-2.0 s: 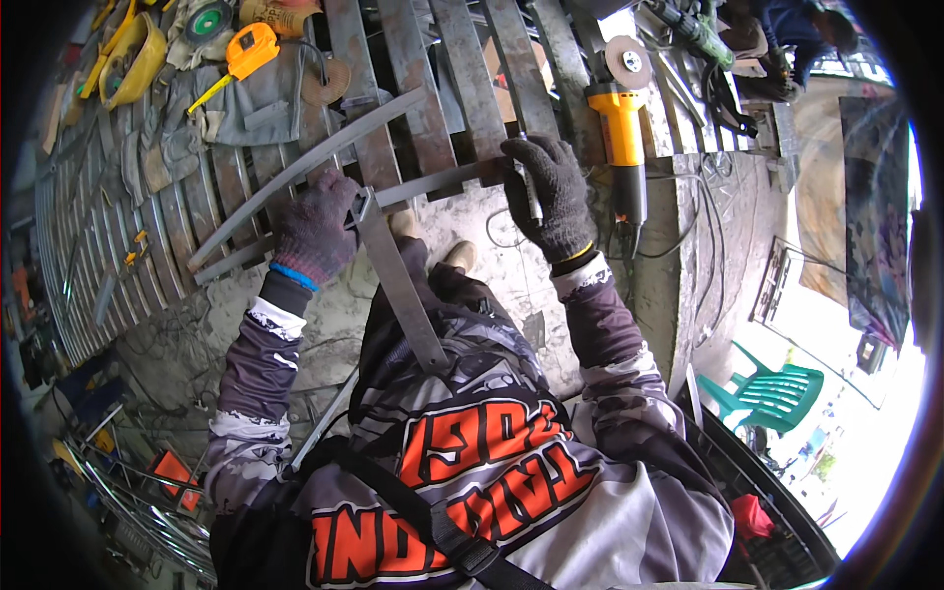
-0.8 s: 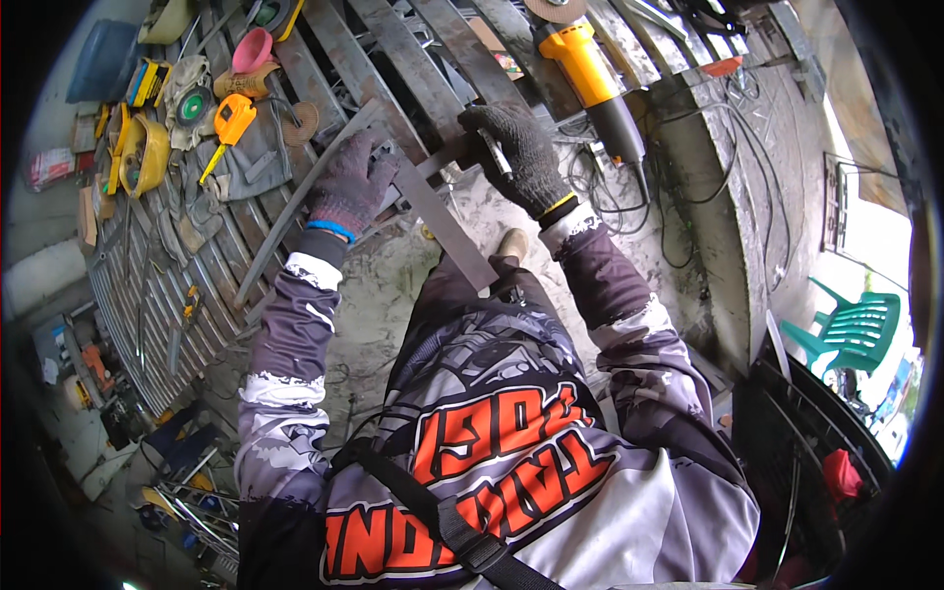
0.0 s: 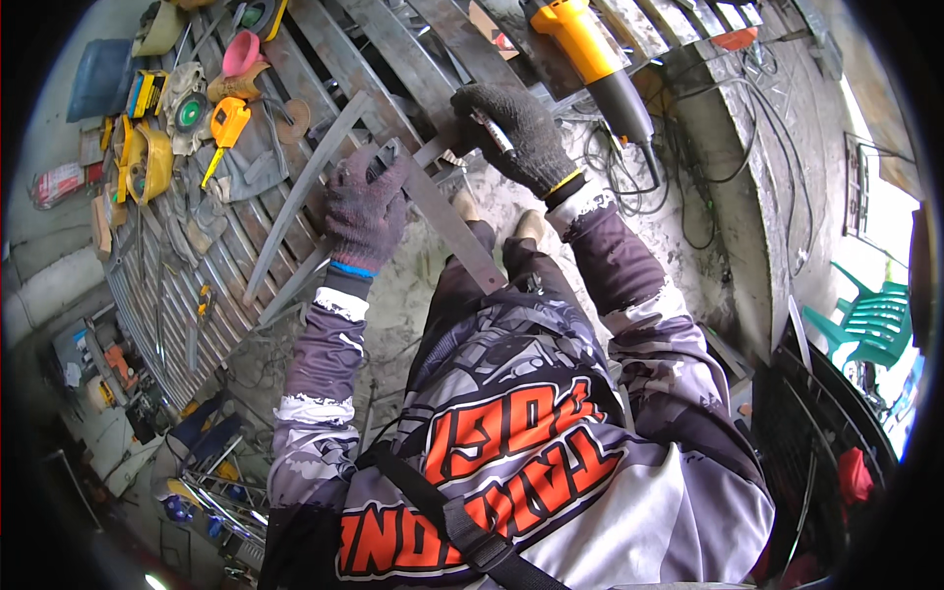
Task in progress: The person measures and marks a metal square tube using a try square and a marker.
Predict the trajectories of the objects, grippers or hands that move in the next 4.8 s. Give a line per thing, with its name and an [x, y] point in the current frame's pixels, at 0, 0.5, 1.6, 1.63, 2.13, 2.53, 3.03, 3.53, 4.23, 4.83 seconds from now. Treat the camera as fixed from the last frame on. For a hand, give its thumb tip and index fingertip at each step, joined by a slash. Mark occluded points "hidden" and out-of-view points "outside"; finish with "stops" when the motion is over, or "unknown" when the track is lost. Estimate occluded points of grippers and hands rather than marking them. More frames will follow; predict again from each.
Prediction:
steel try square: [431, 204] [439, 193] [448, 195] [449, 194] [448, 195] [453, 190] [451, 188] [451, 191] [452, 188] [461, 187]
marker pen: [493, 131] [496, 123] [497, 120] [497, 120] [495, 121] [504, 120] [506, 123] [506, 122] [521, 121] [486, 177]
metal square tube: [342, 237] [337, 229] [341, 223] [341, 223] [341, 223] [341, 223] [342, 222] [342, 224] [341, 221] [350, 219]
left hand: [391, 188]/[401, 157] [402, 175]/[413, 146] [409, 170]/[415, 140] [409, 170]/[415, 139] [411, 169]/[415, 140] [416, 168]/[420, 140] [416, 172]/[421, 140] [420, 170]/[424, 137] [422, 169]/[423, 141] [428, 172]/[433, 138]
right hand: [465, 131]/[460, 100] [474, 128]/[465, 93] [474, 106]/[467, 91] [474, 106]/[467, 91] [471, 112]/[465, 93] [480, 111]/[471, 91] [482, 112]/[470, 94] [483, 115]/[471, 95] [485, 117]/[477, 95] [472, 183]/[463, 157]

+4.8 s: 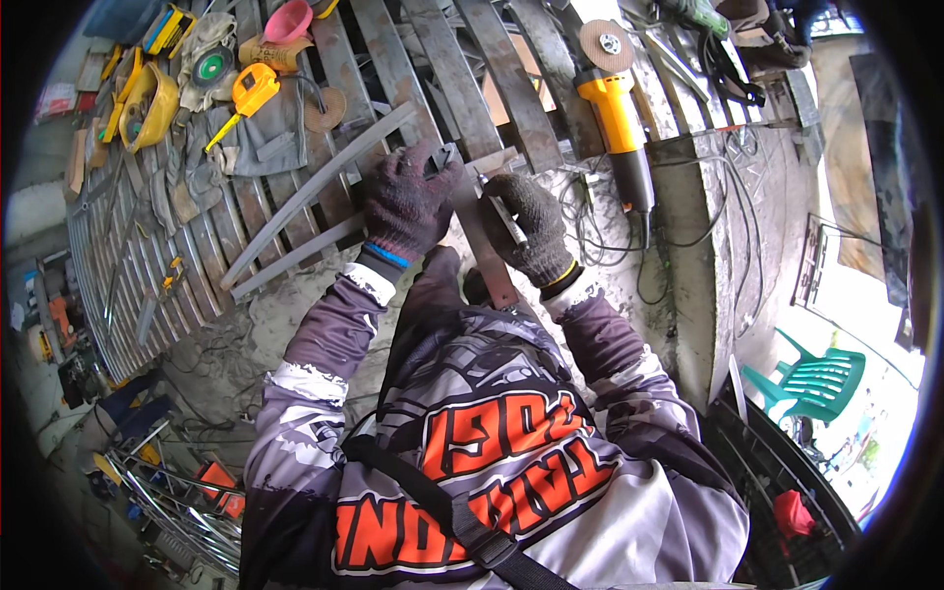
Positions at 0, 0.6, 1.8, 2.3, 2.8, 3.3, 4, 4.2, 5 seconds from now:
marker pen: [503, 212] [497, 209] [512, 227] [504, 196] [499, 193] [512, 193] [501, 187] [503, 189] [509, 199]
right hand: [488, 215]/[488, 189] [477, 207]/[482, 184] [487, 221]/[494, 207] [480, 191]/[487, 180] [474, 189]/[484, 177] [484, 188]/[494, 178] [479, 187]/[486, 173] [478, 188]/[485, 174] [480, 200]/[490, 186]

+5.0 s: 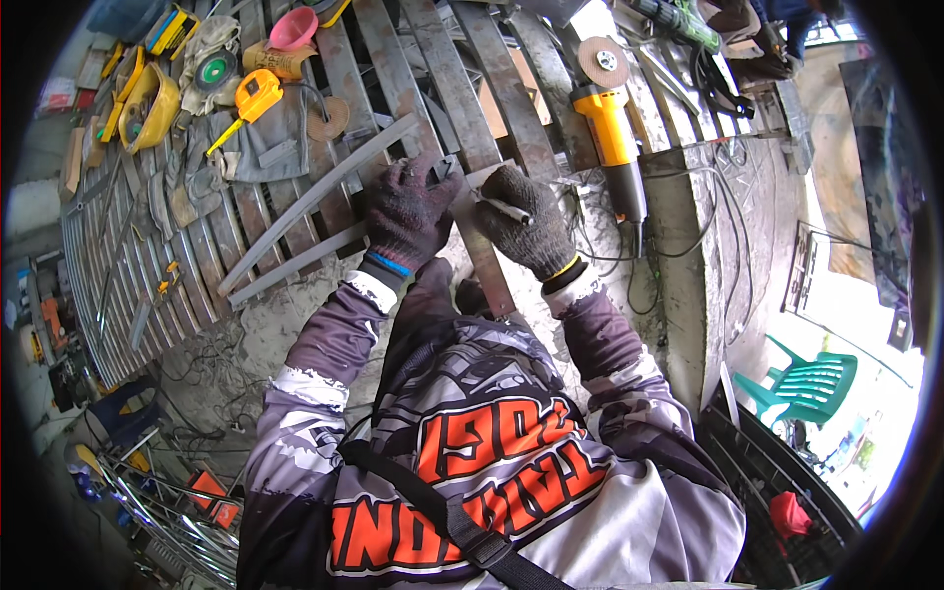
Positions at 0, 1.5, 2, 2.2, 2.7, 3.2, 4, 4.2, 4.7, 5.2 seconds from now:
marker pen: [506, 209] [515, 188] [509, 176] [538, 176] [529, 170] [524, 175] [530, 177] [526, 178] [519, 177] [515, 177]
right hand: [478, 211]/[487, 197] [511, 191]/[501, 162] [505, 176]/[499, 149] [529, 180]/[519, 152] [520, 167]/[509, 148] [512, 172]/[506, 151] [520, 175]/[507, 151] [518, 172]/[508, 150] [509, 181]/[505, 152] [509, 175]/[502, 151]

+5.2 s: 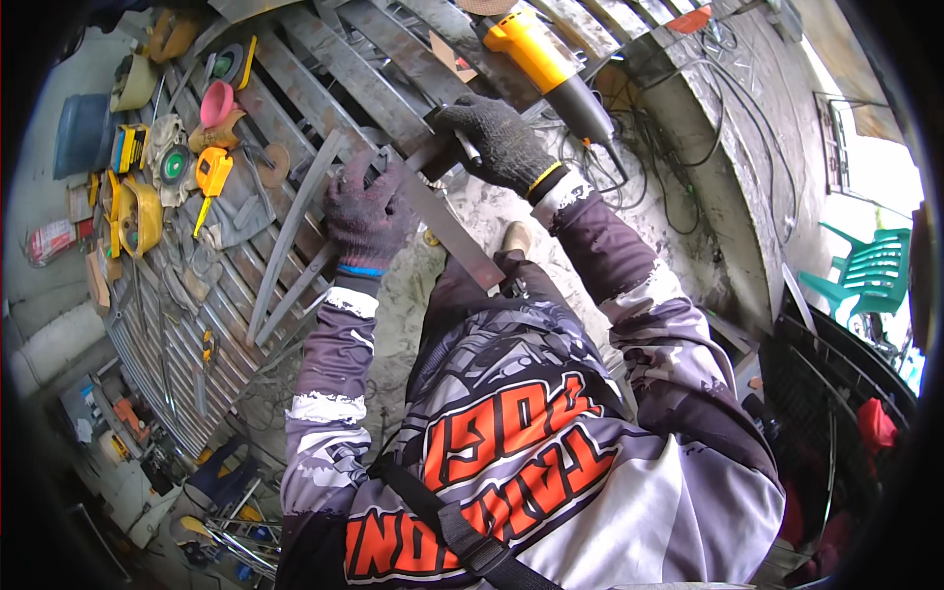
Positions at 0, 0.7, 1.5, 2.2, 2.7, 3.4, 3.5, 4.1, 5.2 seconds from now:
marker pen: [465, 143] [459, 145] [472, 143] [465, 175] [455, 174] [455, 176] [460, 177] [459, 178] [479, 170]
right hand: [459, 144]/[440, 124] [454, 147]/[437, 126] [465, 145]/[445, 124] [440, 182]/[442, 163] [435, 182]/[434, 166] [433, 181]/[436, 167] [437, 184]/[441, 171] [440, 184]/[441, 169] [451, 167]/[442, 151]

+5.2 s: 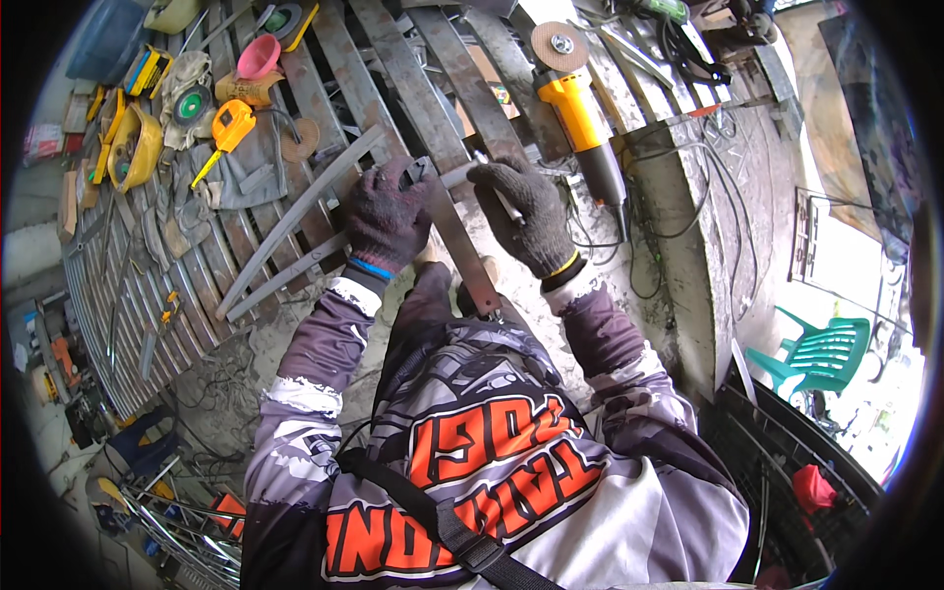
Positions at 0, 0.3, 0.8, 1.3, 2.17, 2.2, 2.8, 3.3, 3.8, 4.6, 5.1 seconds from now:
marker pen: [506, 204] [481, 176] [483, 171] [491, 179] stops
right hand: [481, 193]/[478, 177] [483, 178]/[467, 156] [486, 184]/[473, 159] stops

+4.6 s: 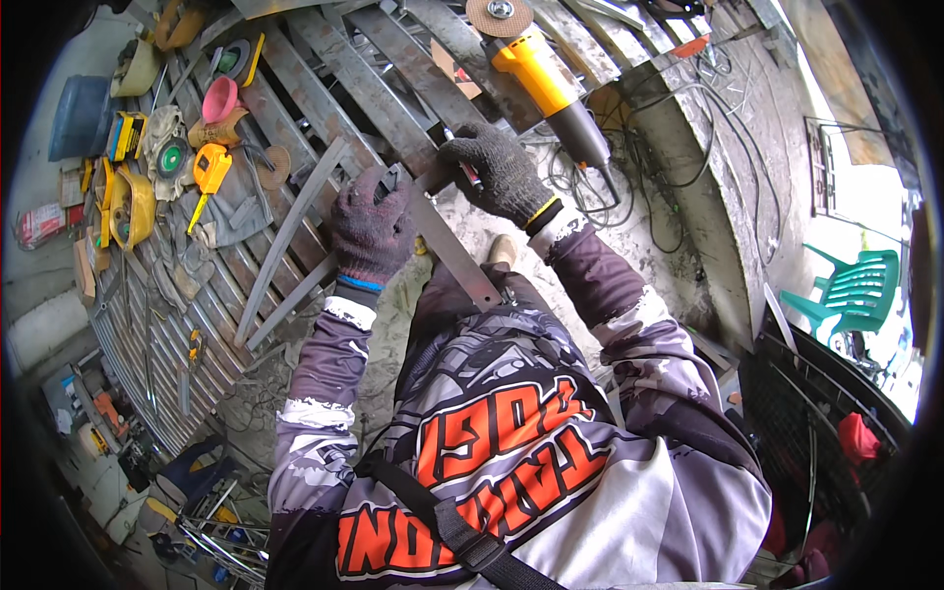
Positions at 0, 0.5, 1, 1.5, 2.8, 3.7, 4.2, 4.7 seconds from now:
steel try square: [431, 224] [433, 223] [435, 218] [437, 219] [435, 221] [432, 225] [432, 228] [415, 214]
marker pen: [465, 162] [465, 161] [479, 204] [479, 204] [457, 165] [466, 165] [468, 160] [477, 161]
left hand: [403, 211]/[402, 181] [404, 209]/[404, 179] [407, 214]/[412, 181] [409, 214]/[411, 180] [405, 212]/[409, 178] [406, 216]/[409, 182] [400, 216]/[405, 185] [371, 196]/[373, 186]
right hand: [461, 177]/[448, 155] [460, 175]/[446, 153] [447, 200]/[451, 185] [449, 204]/[450, 187] [464, 178]/[439, 155] [468, 179]/[447, 157] [465, 180]/[446, 148] [474, 168]/[457, 149]

